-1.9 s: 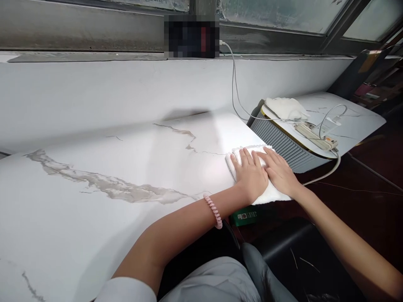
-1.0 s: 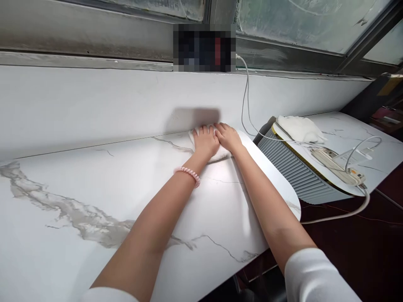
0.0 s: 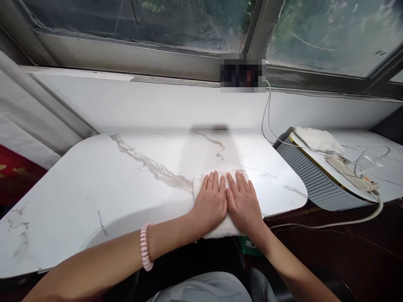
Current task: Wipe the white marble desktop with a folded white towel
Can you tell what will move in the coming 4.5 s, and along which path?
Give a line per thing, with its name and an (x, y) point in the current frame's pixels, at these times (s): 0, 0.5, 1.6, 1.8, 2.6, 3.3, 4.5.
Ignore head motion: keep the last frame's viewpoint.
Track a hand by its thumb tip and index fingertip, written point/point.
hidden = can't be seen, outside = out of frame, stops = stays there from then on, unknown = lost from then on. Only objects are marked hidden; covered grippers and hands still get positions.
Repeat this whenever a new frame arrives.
folded white towel: (222, 204) (195, 162) (187, 172) (185, 199) (158, 182) (150, 147) (73, 215)
left hand: (225, 194)/(224, 177) (194, 149)/(194, 143) (185, 160)/(185, 151) (184, 187)/(186, 171) (152, 170)/(155, 157) (146, 134)/(148, 127) (61, 199)/(75, 181)
right hand: (228, 189)/(226, 174) (197, 149)/(197, 142) (190, 160)/(191, 149) (188, 191)/(188, 173) (157, 174)/(161, 159) (151, 134)/(153, 132) (60, 200)/(78, 178)

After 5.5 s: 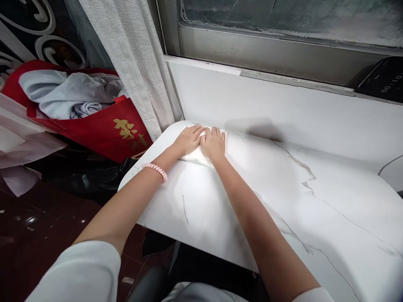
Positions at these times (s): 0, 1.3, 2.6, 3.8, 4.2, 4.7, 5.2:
folded white towel: (201, 147) (248, 164) (298, 248) (306, 180) (326, 242) (352, 255) (335, 182)
left hand: (201, 136)/(205, 129) (251, 154)/(252, 144) (304, 236)/(297, 208) (313, 172)/(306, 159) (346, 236)/(334, 208) (368, 243)/(352, 215) (354, 176)/(344, 163)
right hand: (206, 136)/(206, 130) (257, 154)/(251, 144) (311, 232)/(298, 206) (315, 171)/(308, 158) (346, 231)/(333, 206) (366, 237)/(351, 213) (351, 174)/(341, 162)

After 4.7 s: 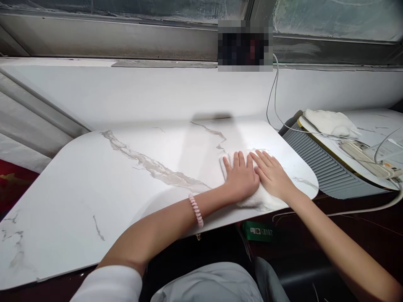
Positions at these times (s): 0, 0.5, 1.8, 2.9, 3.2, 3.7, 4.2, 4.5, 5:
folded white towel: (254, 182) (243, 137) (277, 177) (220, 135) (218, 138) (217, 183) (204, 197) (190, 159) (184, 138)
left hand: (255, 170)/(249, 156) (248, 128)/(243, 121) (284, 169)/(275, 153) (220, 125)/(220, 120) (219, 129)/(217, 122) (217, 175)/(218, 160) (202, 185)/(205, 169) (186, 146)/(188, 138) (181, 127)/(183, 121)
right hand: (256, 166)/(249, 154) (248, 127)/(243, 121) (283, 165)/(279, 153) (224, 123)/(220, 119) (222, 126)/(220, 120) (221, 172)/(221, 157) (207, 180)/(208, 164) (191, 143)/(191, 137) (187, 126)/(186, 123)

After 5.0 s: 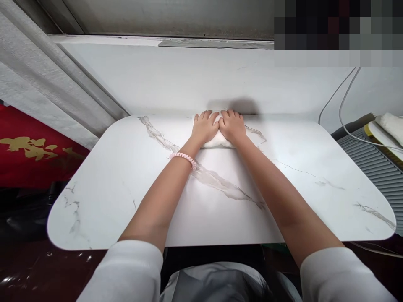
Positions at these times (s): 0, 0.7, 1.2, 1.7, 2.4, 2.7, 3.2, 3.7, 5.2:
folded white towel: (217, 132) (203, 203) (182, 167) (176, 132) (140, 185) (98, 231) (126, 156) (148, 130) (184, 139)
left hand: (217, 120)/(218, 113) (202, 191)/(204, 173) (181, 154)/(184, 143) (174, 121)/(177, 114) (137, 177)/(145, 159) (91, 219)/(106, 192) (122, 146)/(129, 135) (145, 120)/(148, 112) (181, 128)/(183, 120)
right hand: (223, 119)/(221, 115) (208, 194)/(205, 171) (186, 156)/(185, 141) (178, 122)/(179, 115) (137, 184)/(144, 160) (74, 247)/(95, 201) (121, 148)/(126, 133) (147, 122)/(147, 112) (186, 130)/(183, 121)

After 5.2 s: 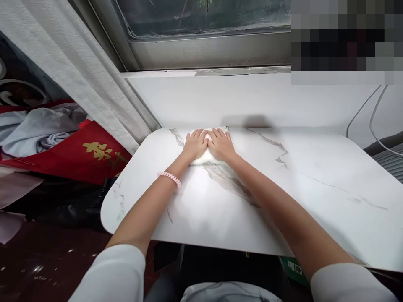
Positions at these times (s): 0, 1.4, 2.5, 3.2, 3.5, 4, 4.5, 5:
folded white towel: (207, 148) (253, 221) (251, 145) (296, 234) (288, 189) (283, 145) (297, 165) (362, 234)
left hand: (206, 138)/(207, 131) (260, 212)/(252, 187) (254, 136)/(251, 128) (302, 225)/(291, 194) (294, 176)/(290, 160) (288, 133)/(283, 129) (305, 153)/(299, 143) (371, 227)/(356, 199)
right hand: (210, 140)/(207, 132) (259, 216)/(250, 190) (258, 137)/(253, 129) (304, 225)/(292, 196) (299, 177)/(293, 161) (291, 135)/(285, 127) (307, 156)/(301, 144) (375, 229)/(357, 197)

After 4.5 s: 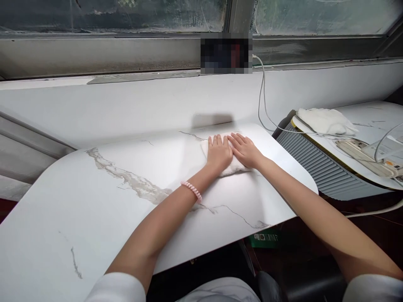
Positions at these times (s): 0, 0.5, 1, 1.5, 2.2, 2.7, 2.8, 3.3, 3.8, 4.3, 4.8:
folded white towel: (227, 157) (268, 201) (262, 159) (245, 135) (246, 174) (239, 197) (233, 185) (218, 142) (215, 159) (204, 215) (190, 164)
left hand: (228, 146)/(225, 137) (270, 194)/(263, 174) (266, 151)/(260, 140) (247, 128)/(245, 122) (252, 168)/(247, 154) (242, 189)/(238, 171) (238, 175)/(234, 162) (217, 134)/(216, 127) (215, 151)/(213, 140) (205, 208)/(203, 184) (187, 156)/(188, 145)
right hand: (231, 147)/(227, 138) (273, 195)/(263, 173) (267, 149)/(260, 139) (249, 127)/(245, 121) (254, 166)/(249, 153) (243, 185)/(239, 167) (241, 173)/(236, 159) (221, 134)/(218, 126) (218, 150)/(216, 139) (208, 206)/(204, 182) (192, 155)/(190, 144)

